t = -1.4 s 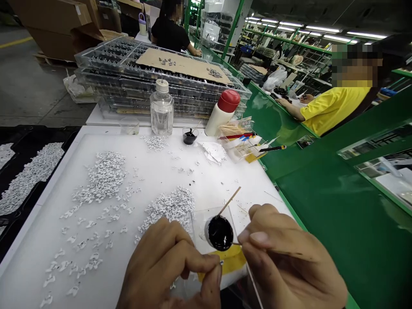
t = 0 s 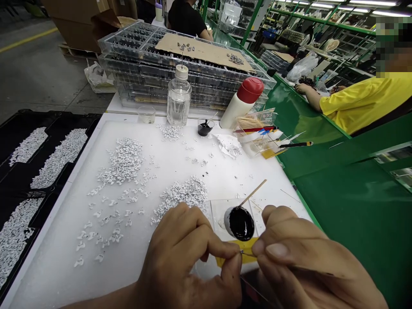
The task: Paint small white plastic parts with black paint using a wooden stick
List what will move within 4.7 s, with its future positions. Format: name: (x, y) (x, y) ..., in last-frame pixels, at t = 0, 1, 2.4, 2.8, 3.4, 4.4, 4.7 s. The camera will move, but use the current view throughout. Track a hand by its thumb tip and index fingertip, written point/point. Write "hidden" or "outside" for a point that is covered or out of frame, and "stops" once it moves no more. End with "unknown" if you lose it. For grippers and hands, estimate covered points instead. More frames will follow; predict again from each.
thin paint-tipped wooden stick: (286, 264) (306, 259) (302, 270) (298, 264) (298, 260) (295, 270) (296, 272)
left hand: (217, 236)/(226, 261) (213, 234)/(220, 260) (215, 232)/(223, 257) (215, 234)/(222, 260) (215, 235)/(221, 263) (221, 236)/(225, 261) (244, 232)/(234, 245)
right hand: (264, 248)/(265, 252) (260, 236)/(282, 242) (276, 251)/(278, 251) (266, 247)/(269, 252) (266, 236)/(276, 242) (258, 251)/(266, 258) (259, 251)/(265, 258)

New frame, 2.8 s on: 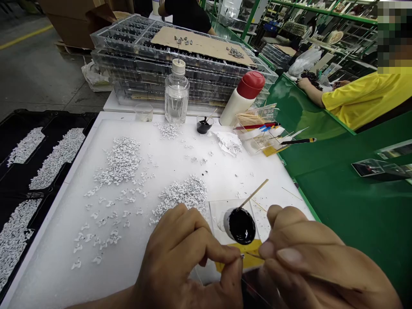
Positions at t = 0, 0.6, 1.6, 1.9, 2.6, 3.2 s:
thin paint-tipped wooden stick: (304, 273) (303, 267) (301, 279) (301, 281) (298, 282) (296, 281)
left hand: (214, 237)/(221, 265) (214, 239)/(220, 268) (220, 239)/(224, 266) (245, 236)/(234, 250) (214, 239)/(221, 269) (224, 238)/(225, 262)
right hand: (268, 255)/(271, 259) (268, 241)/(279, 249) (259, 259)/(269, 266) (261, 259)/(267, 266) (256, 259)/(269, 269) (260, 256)/(266, 261)

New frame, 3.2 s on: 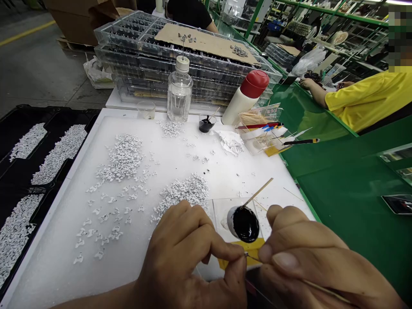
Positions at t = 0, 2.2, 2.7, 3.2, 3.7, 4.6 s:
small white plastic part: (247, 254) (177, 204) (229, 263) outside outside outside
thin paint-tipped wooden stick: (303, 280) (251, 230) stops
clean wooden toothpick: hidden (268, 206) (272, 200) hidden outside outside
left hand: (227, 235)/(229, 259) (182, 195)/(164, 201) (222, 252)/(226, 260) unknown
right hand: (267, 254)/(272, 259) (272, 210)/(274, 206) (272, 201)/(270, 200) unknown

